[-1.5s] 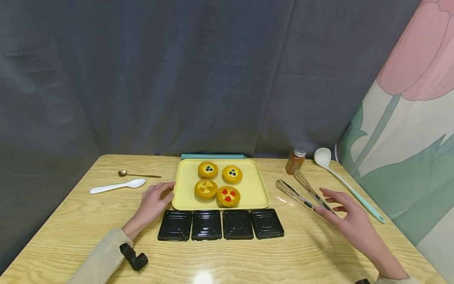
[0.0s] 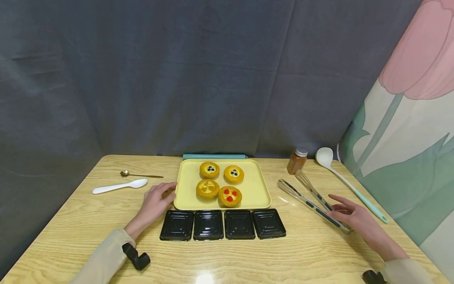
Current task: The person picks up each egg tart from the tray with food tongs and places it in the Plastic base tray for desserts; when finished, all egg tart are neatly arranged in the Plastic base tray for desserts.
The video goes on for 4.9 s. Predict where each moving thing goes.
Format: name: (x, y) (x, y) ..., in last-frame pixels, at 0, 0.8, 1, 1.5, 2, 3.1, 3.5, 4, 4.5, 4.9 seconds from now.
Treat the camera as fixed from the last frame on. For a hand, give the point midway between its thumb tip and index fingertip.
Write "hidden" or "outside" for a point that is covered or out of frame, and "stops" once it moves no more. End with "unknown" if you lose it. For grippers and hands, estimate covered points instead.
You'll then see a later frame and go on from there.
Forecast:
metal food tongs: (314, 200) (313, 199) (314, 199) (315, 201) (314, 202) (272, 208) (260, 206) stops
right hand: (334, 203) (319, 200) (319, 200) (322, 201) (320, 203) (282, 211) (270, 208) stops

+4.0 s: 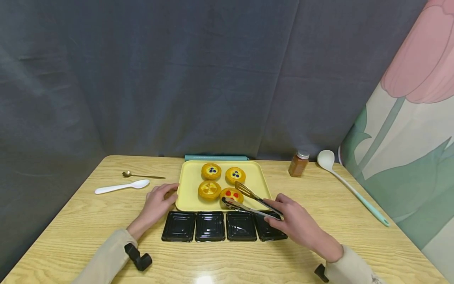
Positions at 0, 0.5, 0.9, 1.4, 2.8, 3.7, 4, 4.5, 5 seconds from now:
metal food tongs: (260, 207) (260, 206) (262, 206) (268, 207) (304, 234) (305, 235) (303, 228) (290, 211) (278, 199)
egg tart with red strawberries: (231, 198) (232, 197) (233, 197) (238, 195) (268, 215) (270, 218) stops
right hand: (269, 209) (269, 210) (271, 209) (277, 211) (313, 241) (315, 242) (312, 233) (299, 214) (287, 201)

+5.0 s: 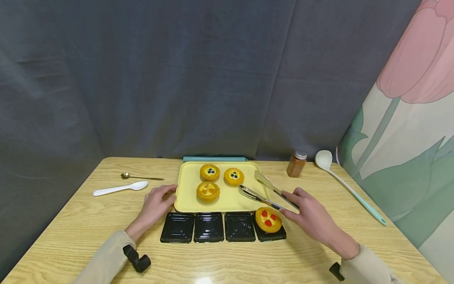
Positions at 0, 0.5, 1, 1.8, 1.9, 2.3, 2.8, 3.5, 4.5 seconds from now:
metal food tongs: (276, 199) (266, 190) (261, 188) (258, 186) (257, 186) (259, 186) (261, 189) (271, 208) (273, 232)
egg tart with blueberries: (234, 177) (234, 177) (234, 177) (234, 176) (233, 176) (234, 175) (234, 177) (239, 193) (239, 217)
right hand: (285, 201) (275, 193) (269, 189) (265, 188) (265, 189) (266, 187) (269, 191) (279, 210) (283, 235)

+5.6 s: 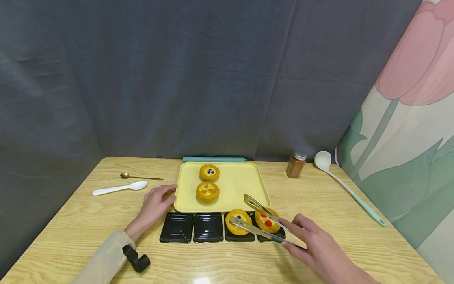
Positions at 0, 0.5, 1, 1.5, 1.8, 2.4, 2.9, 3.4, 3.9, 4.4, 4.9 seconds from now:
metal food tongs: (275, 230) (267, 218) (254, 207) (241, 200) (237, 201) (236, 201) (235, 200) (237, 200) (240, 201) (242, 214) (242, 226)
egg tart with yellow fruit wedges: (207, 192) (207, 192) (207, 192) (207, 192) (207, 192) (207, 192) (208, 191) (209, 191) (210, 190) (209, 202) (208, 215)
right hand: (284, 233) (276, 220) (262, 209) (251, 203) (247, 202) (244, 202) (244, 203) (246, 203) (249, 204) (251, 216) (252, 228)

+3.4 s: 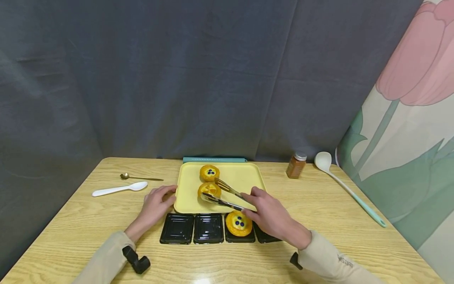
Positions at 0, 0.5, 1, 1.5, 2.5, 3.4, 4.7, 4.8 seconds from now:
metal food tongs: (238, 201) (240, 202) (243, 215) (243, 227) (243, 232) (248, 214) (238, 182) (238, 182)
egg tart with yellow fruit wedges: (209, 192) (210, 190) (209, 203) (208, 216) (208, 221) stops
right hand: (246, 204) (249, 205) (252, 217) (253, 229) (252, 235) (256, 216) (247, 186) (246, 185)

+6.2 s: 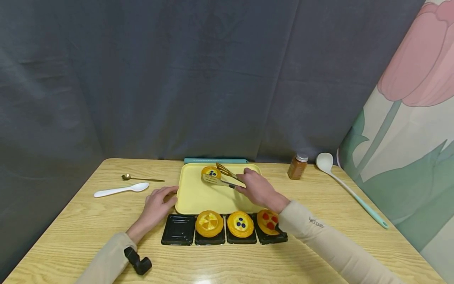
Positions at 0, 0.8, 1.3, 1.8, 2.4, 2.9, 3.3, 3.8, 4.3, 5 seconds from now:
metal food tongs: (233, 181) (233, 184) (231, 190) (227, 204) (217, 220) (212, 226) (212, 226) (229, 216) (271, 205) (310, 202)
egg tart with blueberries: (211, 174) (208, 175) (203, 180) (194, 195) (182, 214) (178, 223) stops
right hand: (241, 185) (242, 187) (240, 193) (236, 207) (227, 222) (223, 228) (223, 228) (238, 219) (280, 208) (317, 205)

